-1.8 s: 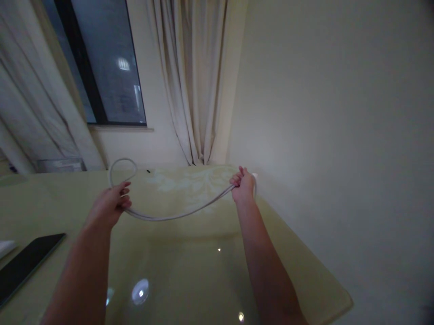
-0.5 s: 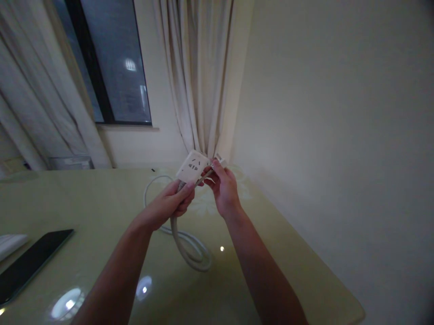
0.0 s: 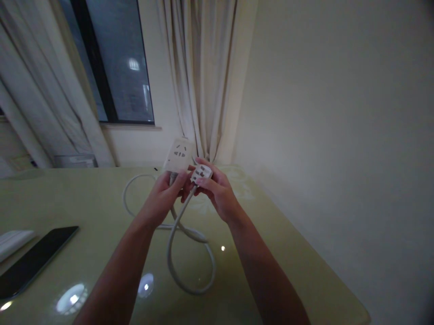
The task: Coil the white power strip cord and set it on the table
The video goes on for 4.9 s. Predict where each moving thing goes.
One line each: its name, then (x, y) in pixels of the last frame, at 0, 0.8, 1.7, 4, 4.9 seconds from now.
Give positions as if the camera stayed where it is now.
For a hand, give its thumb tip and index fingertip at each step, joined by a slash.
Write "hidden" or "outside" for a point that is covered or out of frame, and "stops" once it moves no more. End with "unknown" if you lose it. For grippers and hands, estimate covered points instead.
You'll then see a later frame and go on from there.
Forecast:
white power strip with cord: (182, 170) (188, 171) (187, 166) (197, 184) (203, 204)
left hand: (191, 174)/(192, 174) (202, 192)/(197, 181) (198, 182)/(191, 181) (213, 245)/(218, 241) (149, 206)/(140, 216)
right hand: (196, 180)/(195, 160) (204, 179)/(193, 159) (206, 170)/(199, 160) (202, 170)/(199, 192) (237, 183)/(233, 192)

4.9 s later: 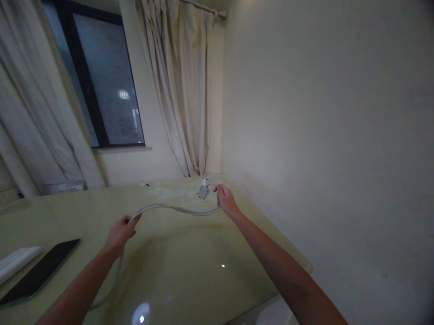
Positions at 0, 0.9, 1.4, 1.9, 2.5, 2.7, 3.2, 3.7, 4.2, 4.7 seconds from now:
white power strip with cord: (190, 206) (182, 195) (172, 199) (174, 201) (204, 194) (219, 187) (204, 198) (202, 208) (222, 188) (220, 186)
left hand: (144, 214)/(136, 224) (195, 204)/(196, 198) (176, 185)/(178, 193) unknown
right hand: (215, 184)/(214, 192) (192, 183)/(187, 192) (205, 177)/(198, 180) (218, 187)/(217, 190) (217, 162)/(214, 166) (234, 157)/(233, 159) (194, 185)/(192, 186) (191, 179)/(186, 186) (249, 162)/(240, 169) (247, 164)/(236, 167)

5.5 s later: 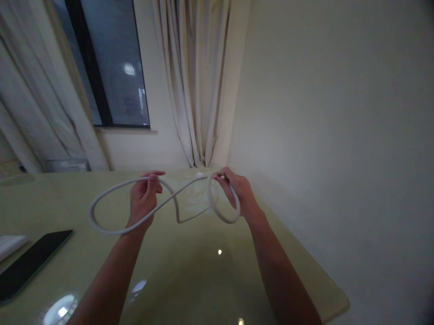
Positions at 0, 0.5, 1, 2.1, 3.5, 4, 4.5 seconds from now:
white power strip with cord: (197, 190) (199, 195) (192, 197) (208, 203) (193, 202) (211, 208) (209, 208)
left hand: (156, 173)/(163, 176) (184, 185)/(190, 184) (173, 184)/(174, 172) (187, 200)/(183, 190) (185, 186)/(181, 180) (141, 185)/(143, 178) (164, 174)/(170, 178)
right hand: (215, 178)/(216, 178) (215, 185)/(216, 183) (212, 184)/(208, 176) (186, 200)/(202, 201) (181, 201)/(189, 200) (213, 170)/(208, 183) (215, 167)/(213, 183)

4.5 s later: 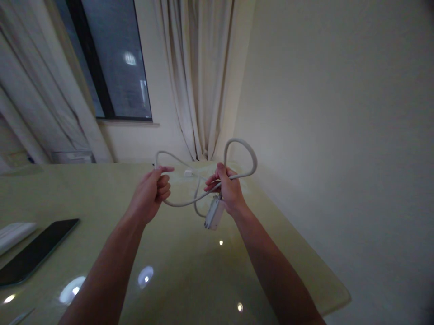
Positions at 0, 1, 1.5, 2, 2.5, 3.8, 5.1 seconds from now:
white power strip with cord: (212, 200) (200, 185) (203, 192) (202, 197) (213, 206) (196, 184) (188, 191)
left hand: (166, 166)/(172, 169) (182, 169)/(187, 174) (166, 164)/(173, 166) (174, 169)/(170, 178) (178, 182)/(181, 190) (166, 158)/(177, 163) (200, 184)/(204, 183)
right hand: (218, 159)/(216, 175) (205, 178)/(206, 172) (208, 172)/(211, 180) (210, 172)/(211, 178) (228, 161)/(228, 161) (198, 165)/(202, 168) (193, 167)/(198, 166)

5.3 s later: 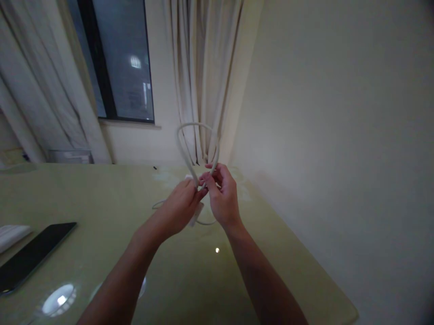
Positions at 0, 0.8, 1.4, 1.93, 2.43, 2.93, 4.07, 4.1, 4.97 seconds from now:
white power strip with cord: (197, 194) (208, 212) (201, 208) (181, 185) (186, 185) (166, 179) (152, 187) (155, 188) (189, 200)
left hand: (207, 191)/(211, 191) (200, 190)/(197, 199) (202, 189)/(195, 192) (165, 161)/(160, 170) (168, 173)/(167, 163) (146, 163)/(146, 162) unknown
right hand: (205, 173)/(207, 168) (207, 176)/(202, 178) (209, 170)/(200, 174) (179, 188)/(164, 197) (158, 209)/(153, 218) (167, 214)/(172, 215) (207, 190)/(212, 187) (207, 192)/(211, 187) (188, 222)/(188, 175)

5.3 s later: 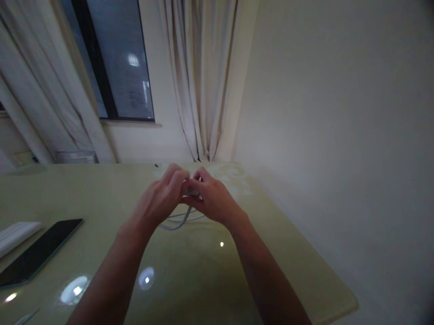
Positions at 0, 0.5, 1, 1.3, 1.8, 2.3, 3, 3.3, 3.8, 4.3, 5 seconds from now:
white power strip with cord: (188, 200) (189, 193) (193, 203) (196, 190) (205, 171) (175, 178) (182, 172) (179, 172) (176, 182) (178, 185) (183, 183)
left hand: (188, 179)/(187, 180) (176, 171)/(172, 173) (175, 170)/(179, 179) (175, 166)/(177, 163) (197, 170)/(200, 168) (153, 154)/(156, 150) (184, 172)/(184, 171) (161, 156)/(174, 157) (150, 154)/(157, 151) (154, 151)/(170, 157) (154, 155)/(157, 154)
right hand: (179, 201)/(182, 189) (196, 172)/(199, 176) (196, 180)/(198, 189) (209, 163)/(211, 178) (229, 156)/(222, 169) (178, 186)/(187, 185) (183, 182)/(193, 181) (181, 183)/(192, 182) (173, 189)/(182, 188) (206, 165)/(187, 183) (204, 164)/(196, 185)

